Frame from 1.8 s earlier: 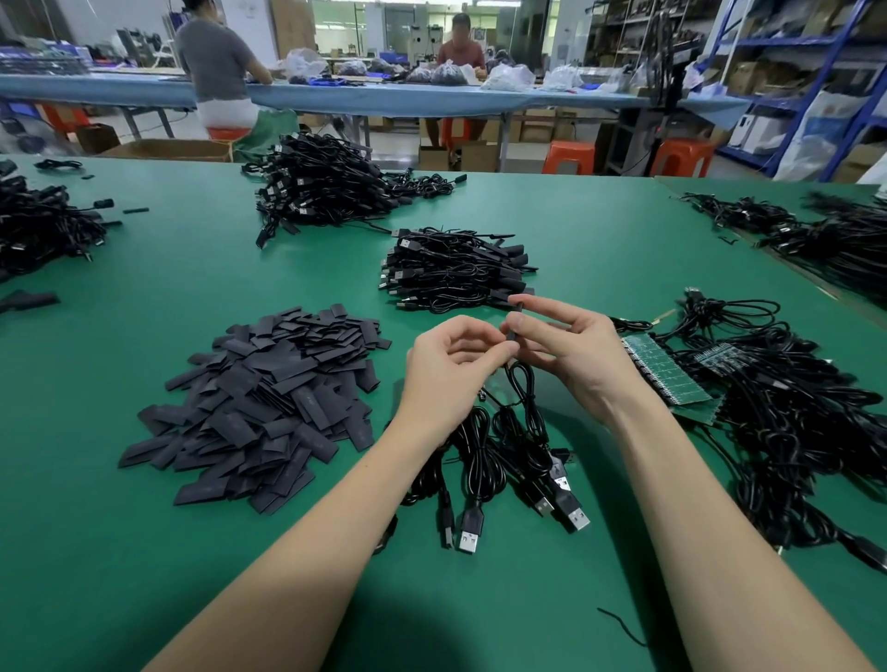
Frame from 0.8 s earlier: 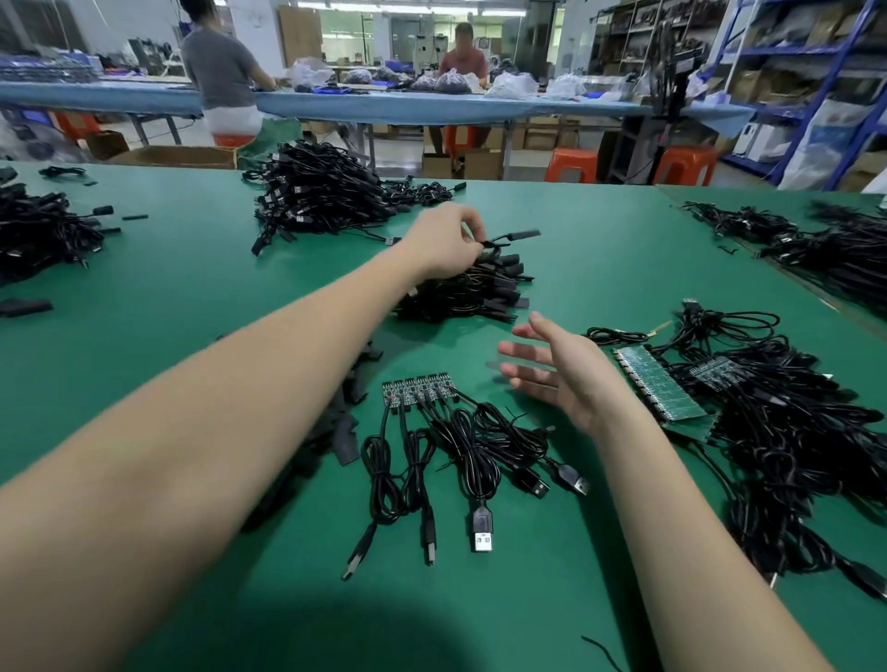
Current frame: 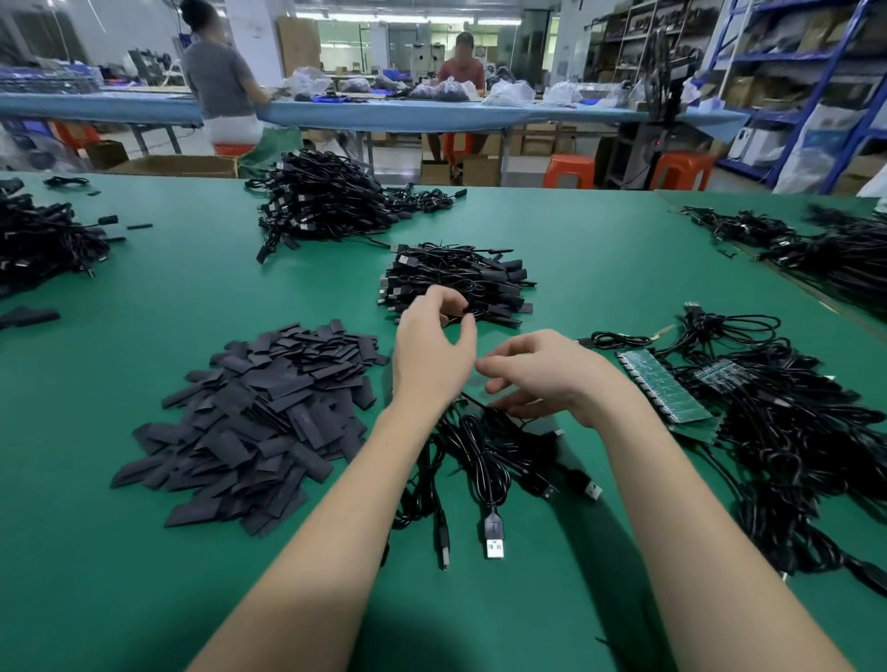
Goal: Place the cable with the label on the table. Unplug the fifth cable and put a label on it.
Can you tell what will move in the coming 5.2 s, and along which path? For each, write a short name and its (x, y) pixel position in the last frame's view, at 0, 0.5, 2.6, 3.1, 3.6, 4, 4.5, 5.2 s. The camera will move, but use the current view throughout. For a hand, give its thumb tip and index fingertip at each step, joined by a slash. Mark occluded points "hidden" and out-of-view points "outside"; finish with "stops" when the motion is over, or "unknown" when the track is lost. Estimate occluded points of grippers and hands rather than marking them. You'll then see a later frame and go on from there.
coiled black USB cable: (524, 446) (521, 444) (525, 415) (510, 415) (496, 415) (488, 420) (484, 423) (481, 431)
circuit board strip with attached black cables: (455, 450) (450, 440) (445, 458) (444, 459) (442, 460) (452, 458) (456, 469) (449, 474)
flat black label sleeve: hidden hidden hidden hidden (454, 291) (526, 322) (541, 302) (534, 317)
left hand: (467, 316)/(466, 309) (456, 296)/(451, 300) (506, 356)/(498, 347) unknown
right hand: (476, 360)/(478, 365) (476, 378)/(472, 367) (475, 295)/(473, 294) (329, 362)/(310, 361) (456, 280)/(466, 282) (529, 304)/(531, 318) (537, 302)/(534, 295) (531, 324)/(534, 309)

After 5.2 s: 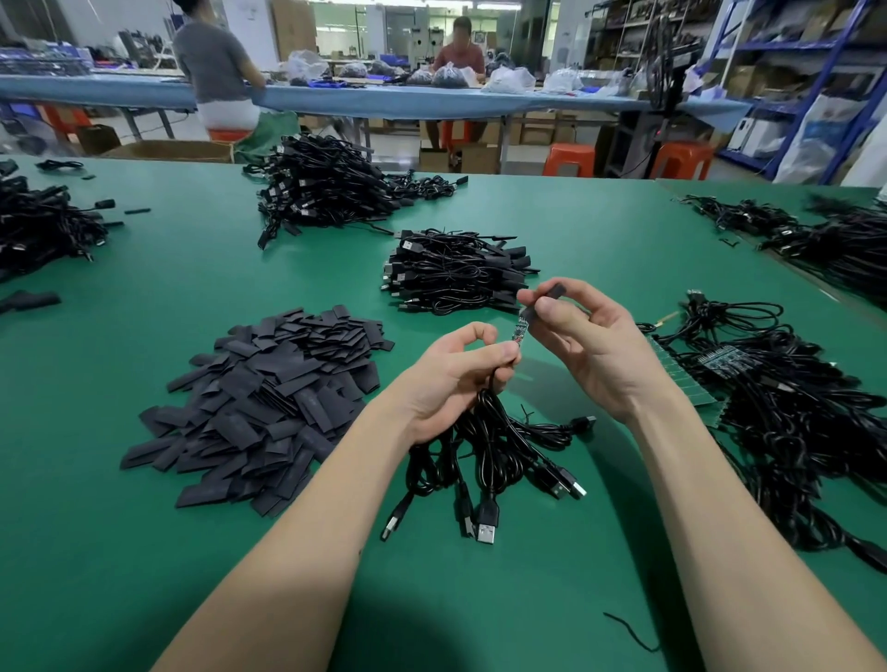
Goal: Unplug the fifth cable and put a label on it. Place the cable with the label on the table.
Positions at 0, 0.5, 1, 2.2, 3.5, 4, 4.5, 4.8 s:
coiled black USB cable: (489, 413) (490, 422) (504, 407) (502, 401) (541, 375) (487, 275) (458, 253) hidden
circuit board strip with attached black cables: (464, 450) (460, 454) (466, 450) (466, 451) (464, 447) (450, 432) stops
flat black label sleeve: (543, 299) (540, 334) (543, 324) (526, 324) (562, 308) (549, 275) hidden hidden
left hand: (518, 353)/(494, 343) (524, 374)/(498, 353) (527, 354)/(520, 344) (521, 355)/(511, 341) (548, 362)/(532, 340) (498, 287)/(501, 269) (443, 251)/(449, 238) (461, 273)/(456, 270)
right hand: (540, 307)/(544, 292) (539, 330)/(531, 322) (541, 316)/(533, 321) (524, 317)/(525, 299) (566, 293)/(573, 291) (537, 326)/(537, 323) (524, 337)/(521, 332) (516, 338)/(512, 334)

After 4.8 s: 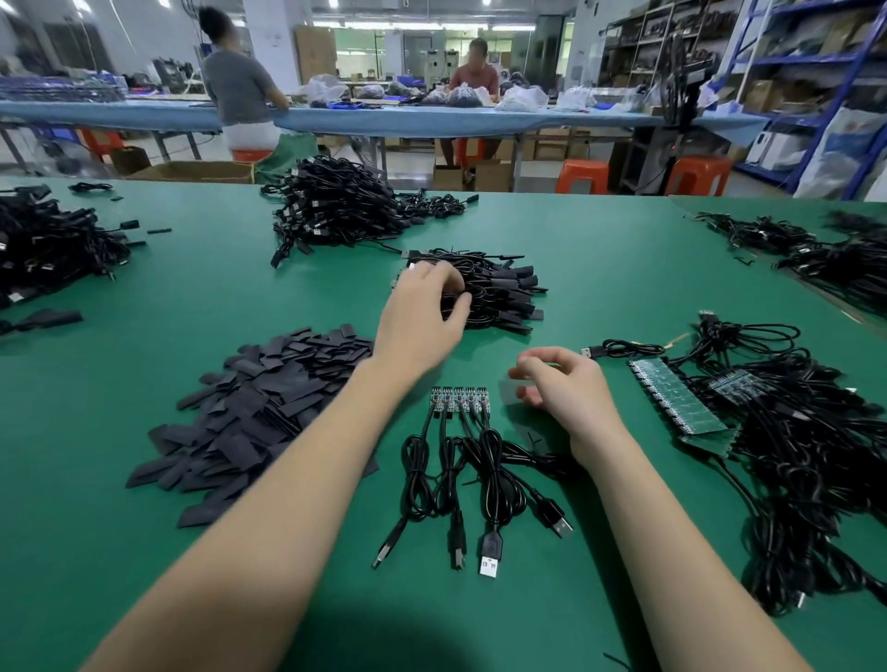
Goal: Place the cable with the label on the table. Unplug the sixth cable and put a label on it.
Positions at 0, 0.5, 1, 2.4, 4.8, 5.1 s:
flat black label sleeve: hidden hidden hidden hidden (354, 343) (465, 299)
left hand: (466, 295)/(460, 291) (477, 349)/(473, 362) (483, 336)/(458, 338) (478, 349)/(458, 330) unknown
right hand: (520, 361)/(517, 356) (494, 373)/(496, 377) (477, 369)/(486, 356) (507, 347)/(506, 341) (326, 344)/(343, 345) (452, 284)/(472, 293)

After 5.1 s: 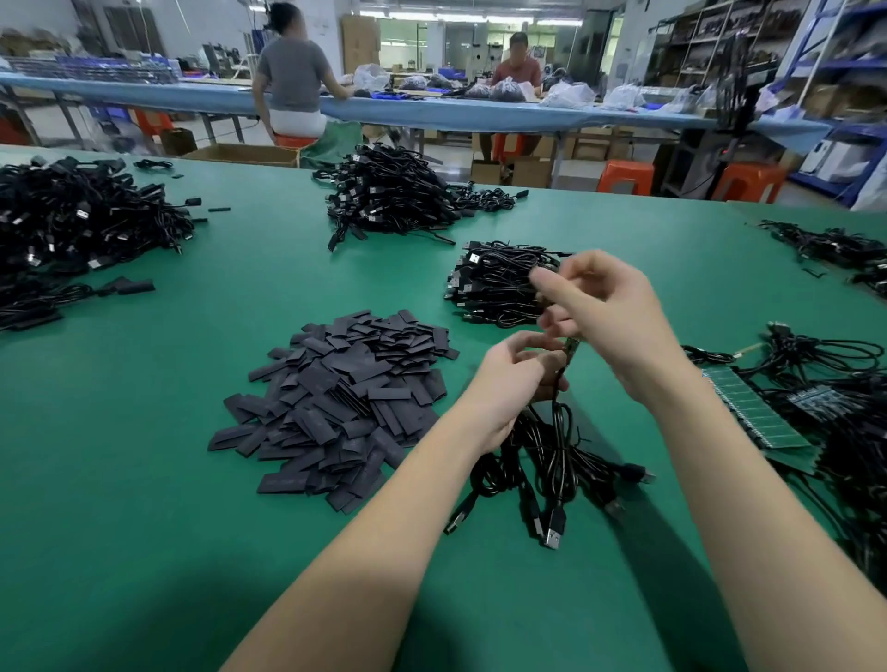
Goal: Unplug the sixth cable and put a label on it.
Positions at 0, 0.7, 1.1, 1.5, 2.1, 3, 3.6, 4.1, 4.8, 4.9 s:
coiled black USB cable: (561, 450) (551, 452) (551, 463) (546, 462) (548, 466) (565, 451) (565, 446) (563, 438) stops
flat black label sleeve: (549, 291) (617, 320) (619, 324) (620, 332) (616, 355) (619, 354) (612, 357) (589, 348) stops
left hand: (555, 357)/(559, 349) (565, 356)/(565, 344) (571, 365)/(571, 353) (574, 368)/(568, 354) (579, 373)/(569, 359) (594, 387)/(592, 373) (590, 380)/(584, 374) (582, 371)/(575, 359) stops
right hand: (536, 275)/(556, 285) (615, 321)/(609, 310) (619, 326)/(611, 314) (624, 338)/(611, 323) (614, 361)/(606, 348) (620, 349)/(608, 349) (606, 361)/(597, 360) (590, 340)/(595, 312) stops

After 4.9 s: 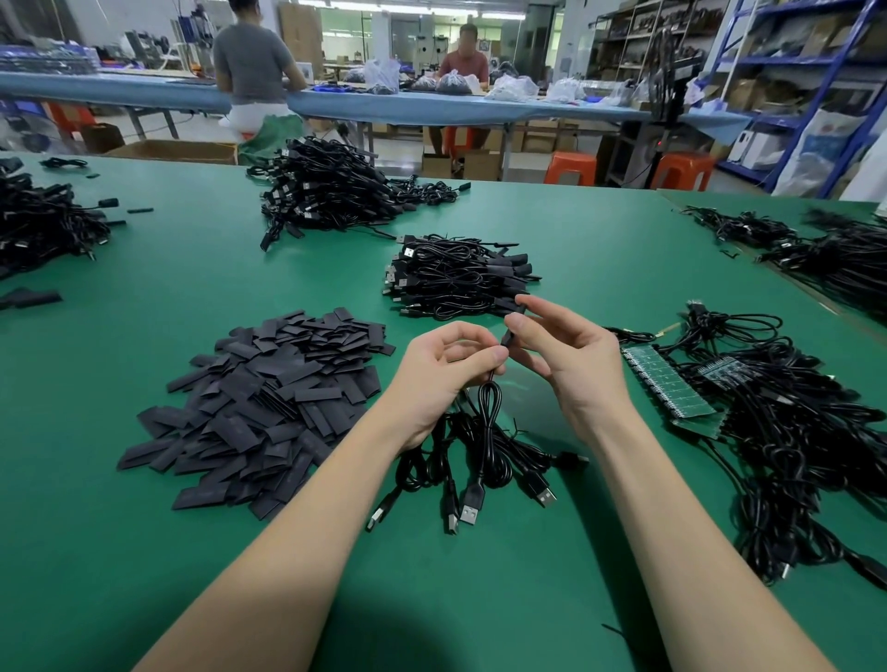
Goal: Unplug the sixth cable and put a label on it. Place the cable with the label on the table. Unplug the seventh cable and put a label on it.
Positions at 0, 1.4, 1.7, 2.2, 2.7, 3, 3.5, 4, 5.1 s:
coiled black USB cable: (486, 423) (485, 293) (467, 254) (463, 262) hidden hidden hidden hidden hidden
coiled black USB cable: hidden (504, 449) (504, 449) (504, 449) (504, 449) (509, 447) (506, 433) (510, 427) hidden
circuit board strip with attached black cables: (442, 450) (440, 430) (440, 430) (440, 430) (440, 430) (446, 424) (458, 415) (454, 418) hidden
flat black label sleeve: (510, 333) (563, 288) hidden hidden hidden hidden hidden hidden hidden
left hand: (504, 356)/(497, 347) (491, 304)/(494, 292) (464, 246)/(469, 236) (452, 269)/(461, 259) (468, 318)/(469, 324) (447, 294)/(444, 302) (479, 325)/(481, 323) (485, 318)/(483, 321) unknown
right hand: (510, 323)/(515, 303) (515, 322)/(511, 330) (499, 337)/(493, 342) (488, 347)/(484, 355) (466, 364)/(477, 365) (469, 379)/(474, 353) (483, 325)/(483, 328) (500, 318)/(499, 321) (370, 347)/(359, 344)

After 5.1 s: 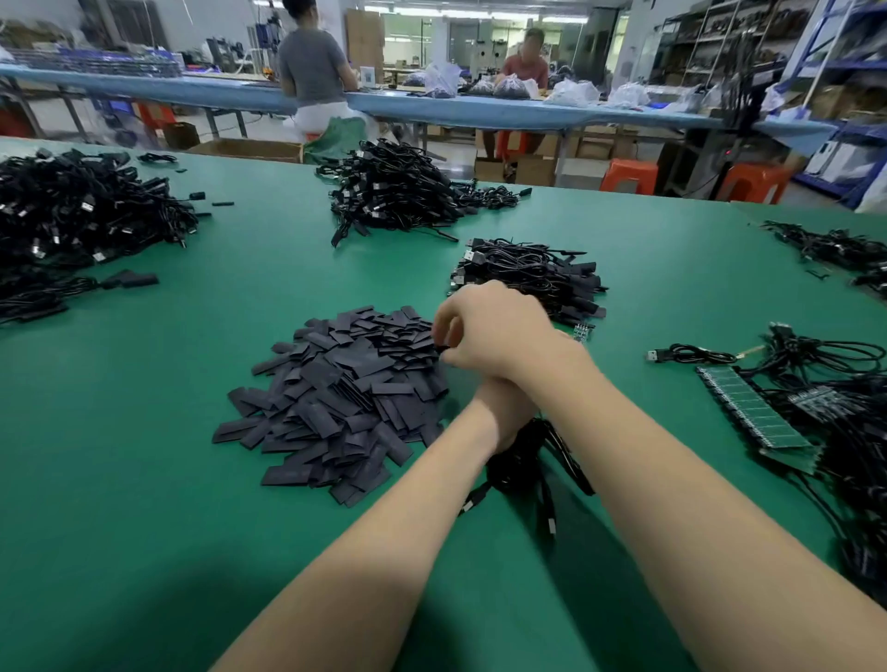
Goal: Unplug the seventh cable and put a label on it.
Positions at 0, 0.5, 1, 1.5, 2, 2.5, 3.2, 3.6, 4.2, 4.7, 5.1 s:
flat black label sleeve: hidden (422, 353) (504, 350) (590, 346) (607, 331) (640, 324) (632, 329) (636, 336) (608, 338) (614, 348) (627, 348)
right hand: (446, 347)/(436, 344) (418, 351)/(419, 349) (512, 294)/(520, 298) (593, 341)/(598, 345) (601, 338)/(599, 328) (634, 328)/(629, 316) (625, 334)/(625, 319) (633, 342)/(630, 327) (599, 346)/(598, 331) (608, 356)/(598, 340) (624, 349)/(612, 340)

